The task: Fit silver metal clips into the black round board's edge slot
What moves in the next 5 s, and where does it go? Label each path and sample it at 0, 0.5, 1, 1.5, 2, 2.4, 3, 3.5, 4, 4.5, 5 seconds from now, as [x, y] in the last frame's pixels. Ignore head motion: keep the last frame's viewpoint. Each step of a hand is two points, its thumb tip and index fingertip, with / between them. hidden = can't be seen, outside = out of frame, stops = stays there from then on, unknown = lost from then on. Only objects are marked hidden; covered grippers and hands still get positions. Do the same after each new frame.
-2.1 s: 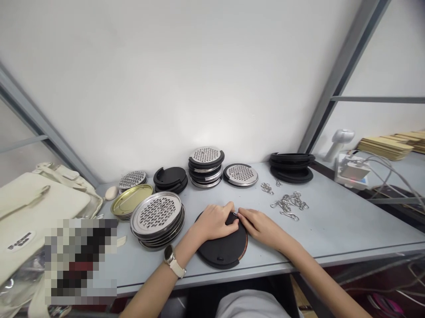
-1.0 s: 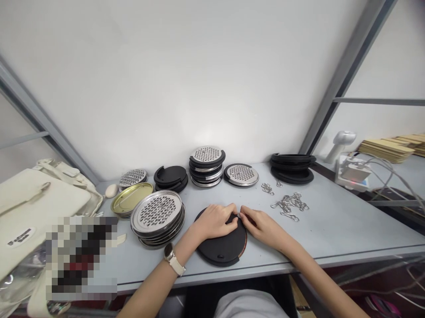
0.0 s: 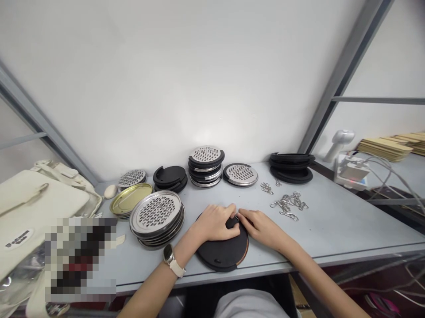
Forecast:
right hand: [240, 215]/[241, 225] [240, 217]/[244, 228] [242, 219]/[247, 230] [242, 220]/[246, 229] [242, 219]/[246, 229] [242, 220]/[246, 229] [242, 221]/[249, 231] [243, 220]/[250, 230] stops

